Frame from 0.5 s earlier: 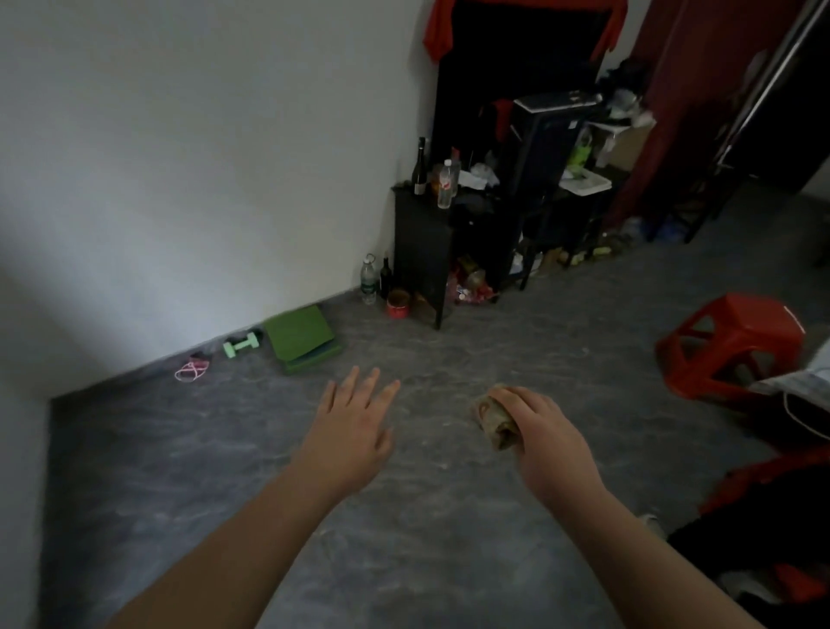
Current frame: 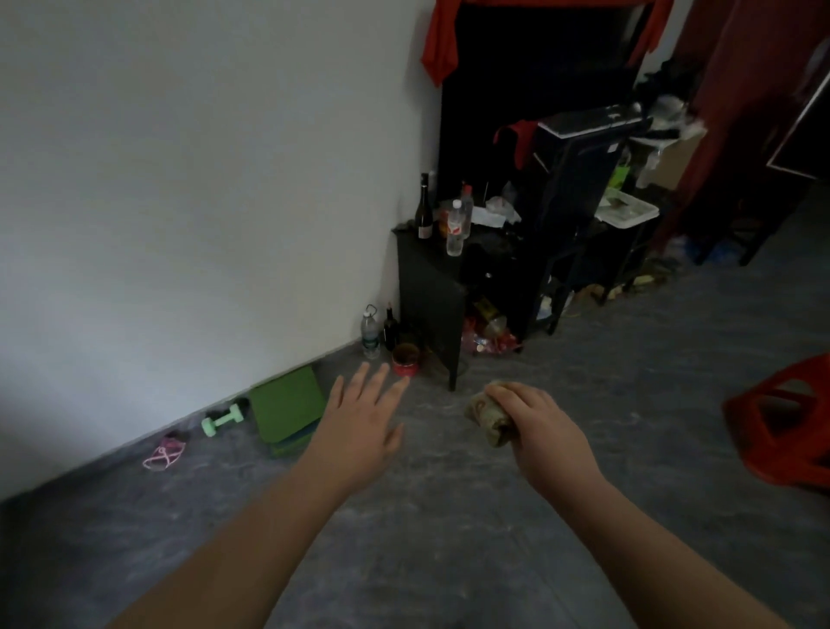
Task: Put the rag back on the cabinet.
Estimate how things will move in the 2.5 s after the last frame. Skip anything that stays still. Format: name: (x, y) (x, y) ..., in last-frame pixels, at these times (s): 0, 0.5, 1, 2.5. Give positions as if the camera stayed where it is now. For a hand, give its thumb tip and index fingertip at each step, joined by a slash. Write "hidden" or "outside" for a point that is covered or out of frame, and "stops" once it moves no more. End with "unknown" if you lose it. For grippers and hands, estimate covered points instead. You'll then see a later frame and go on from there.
olive-beige rag: (489, 415) (456, 264) (461, 245) (472, 265)
left hand: (402, 419)/(404, 370) (401, 267)/(403, 243) (429, 241)/(434, 225) (479, 275)/(468, 267)
right hand: (513, 433)/(487, 388) (472, 274)/(454, 248) (474, 246)/(461, 232) (481, 271)/(474, 265)

